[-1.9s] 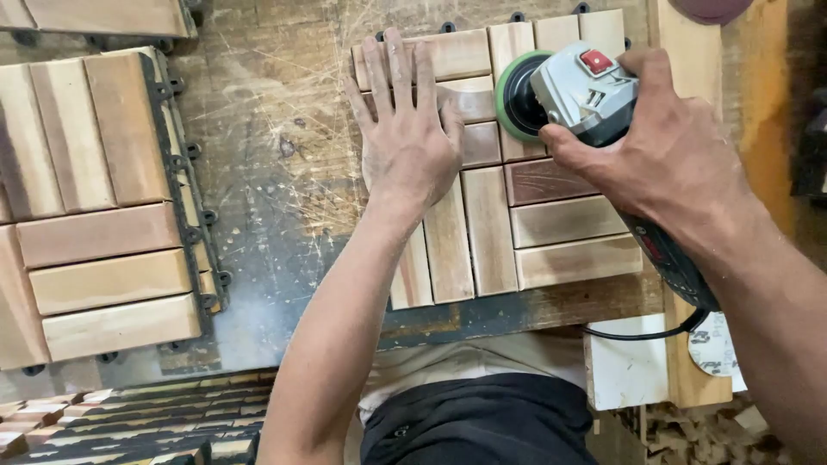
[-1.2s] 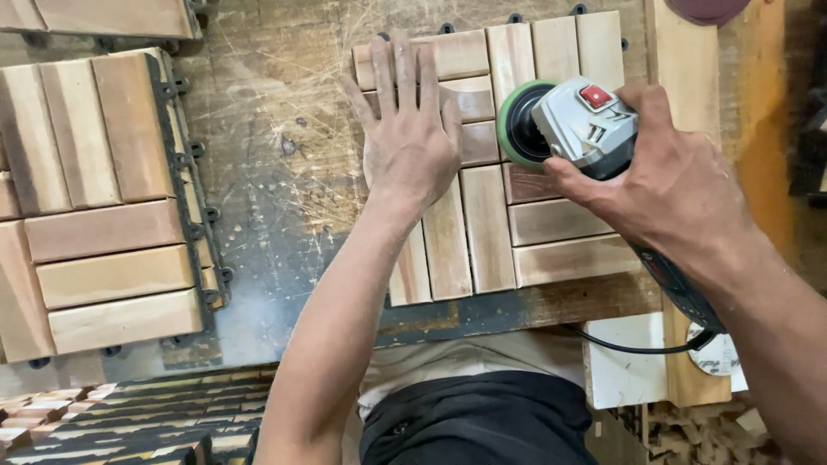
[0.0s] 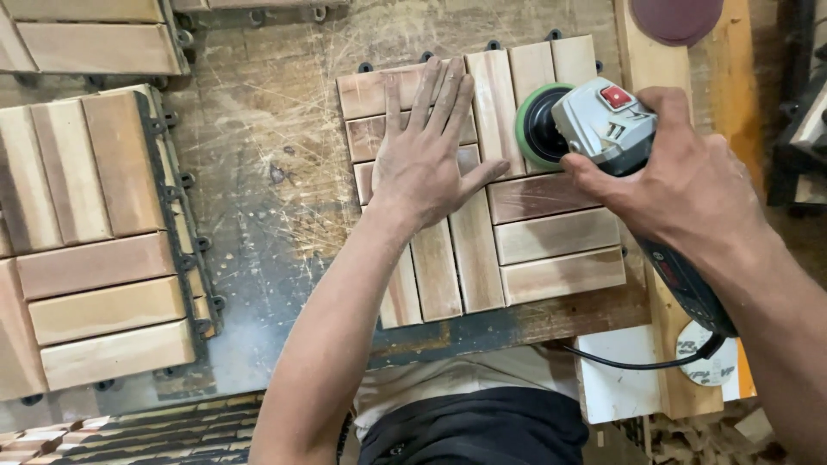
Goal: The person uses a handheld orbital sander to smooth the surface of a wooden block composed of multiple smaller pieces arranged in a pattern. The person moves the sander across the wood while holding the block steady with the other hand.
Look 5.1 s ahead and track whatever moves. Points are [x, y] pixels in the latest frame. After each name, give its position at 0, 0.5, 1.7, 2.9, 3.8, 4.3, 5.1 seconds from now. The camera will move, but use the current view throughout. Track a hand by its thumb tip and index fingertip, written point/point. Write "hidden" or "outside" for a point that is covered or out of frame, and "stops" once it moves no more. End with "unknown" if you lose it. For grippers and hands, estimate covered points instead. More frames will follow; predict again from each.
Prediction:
corded sander with green pad: [614, 143] [598, 90] [648, 8] [668, 119] [665, 148] [666, 164] [651, 107]
right hand: [572, 159]/[648, 101] [554, 106]/[631, 55] [605, 25]/outside [633, 133]/[696, 84] [628, 167]/[690, 111] [629, 179]/[699, 125] [611, 122]/[684, 72]

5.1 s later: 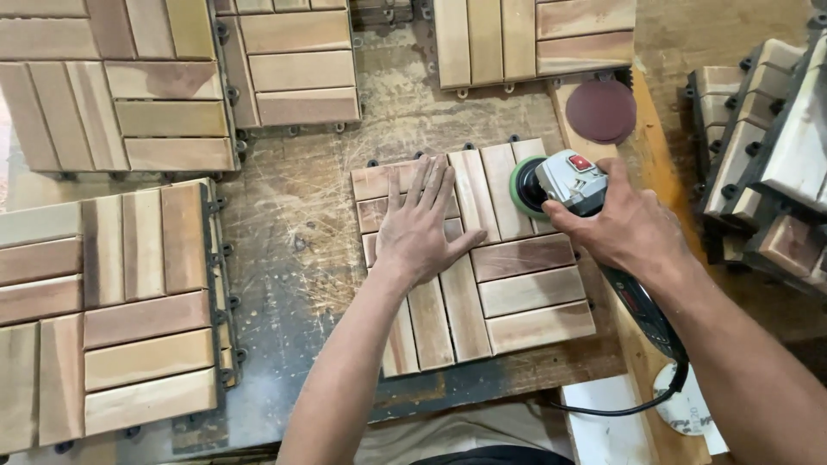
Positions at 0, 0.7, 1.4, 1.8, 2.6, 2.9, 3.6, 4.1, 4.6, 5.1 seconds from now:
corded sander with green pad: [580, 192] [571, 149] [542, 130] [539, 140] [552, 178] [552, 188] [556, 212] [568, 229] [548, 233] [533, 185]
left hand: [485, 233]/[450, 167] [485, 232]/[449, 164] [483, 236]/[450, 171] [482, 237]/[449, 172] [464, 223]/[449, 172] [463, 224]/[449, 172] [463, 224]/[450, 173] [462, 225]/[449, 173] [457, 220]/[445, 170] [456, 222]/[444, 170]
right hand: [550, 203]/[601, 168] [540, 160]/[593, 130] [511, 147]/[564, 109] [510, 158]/[559, 118] [520, 194]/[571, 151] [521, 206]/[570, 162] [524, 228]/[575, 184] [537, 245]/[588, 200] [522, 249]/[566, 204] [503, 205]/[551, 160]

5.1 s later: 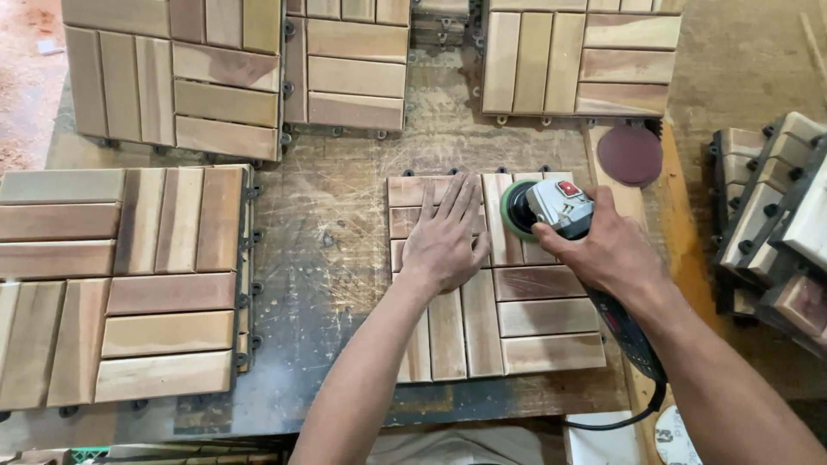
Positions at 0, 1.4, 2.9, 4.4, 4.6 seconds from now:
corded sander with green pad: [567, 216] [539, 176] [539, 201] [546, 241] [543, 244]
left hand: [485, 240]/[479, 190] [481, 237]/[475, 182] [467, 223]/[461, 184] stops
right hand: [537, 230]/[586, 194] [509, 191]/[559, 156] [512, 218]/[558, 180] [519, 256]/[563, 217] [518, 259]/[562, 220]

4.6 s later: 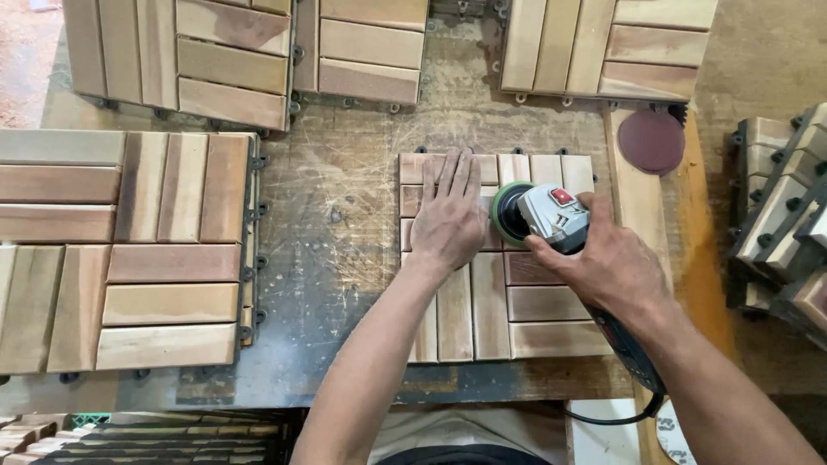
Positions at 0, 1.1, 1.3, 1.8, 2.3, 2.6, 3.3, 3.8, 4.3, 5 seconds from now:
corded sander with green pad: [561, 227] [560, 258] [564, 263] [570, 277] [592, 287] [604, 288] [620, 285] [632, 284] [647, 289] [653, 309]
right hand: [535, 242]/[581, 203] [533, 274]/[578, 233] [535, 279]/[583, 238] [543, 294]/[589, 253] [563, 301]/[612, 260] [575, 302]/[624, 262] [588, 295]/[640, 261] [599, 290]/[655, 262] [614, 292]/[675, 266] [619, 313]/[678, 290]

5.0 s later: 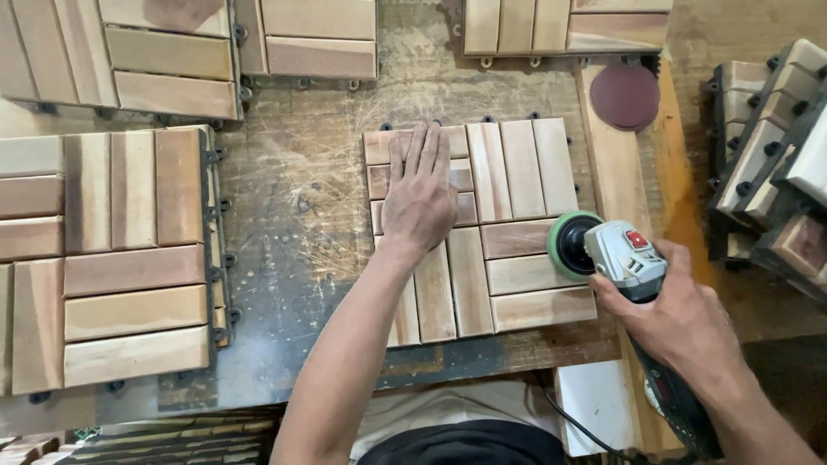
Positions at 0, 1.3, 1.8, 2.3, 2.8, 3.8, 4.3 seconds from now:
corded sander with green pad: [633, 270] [637, 305] [631, 300] [613, 298] [603, 295] [571, 291] [558, 288]
right hand: [598, 277]/[658, 247] [602, 308]/[668, 281] [595, 305]/[662, 277] [577, 307]/[640, 273] [568, 302]/[630, 270] [537, 305]/[591, 264] [527, 305]/[580, 261]

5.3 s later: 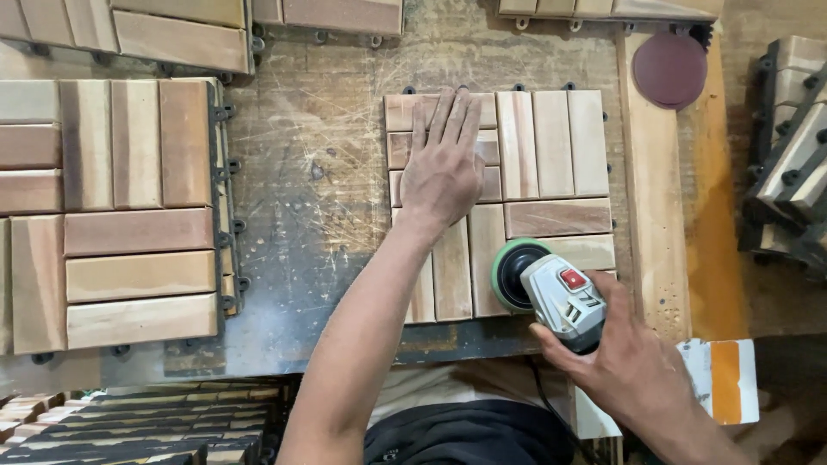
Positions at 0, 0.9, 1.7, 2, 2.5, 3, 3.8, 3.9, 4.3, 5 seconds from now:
corded sander with green pad: [570, 313] [624, 332] [676, 329] [676, 329] [677, 327] [678, 331] [651, 322] [647, 322] [620, 326] [557, 331]
right hand: [540, 334]/[594, 278] [590, 346]/[653, 302] [634, 330]/[703, 307] [635, 331]/[706, 309] [635, 326]/[709, 309] [634, 329]/[709, 315] [608, 321]/[679, 301] [605, 323]/[676, 300] [579, 335]/[647, 301] [525, 355]/[580, 296]

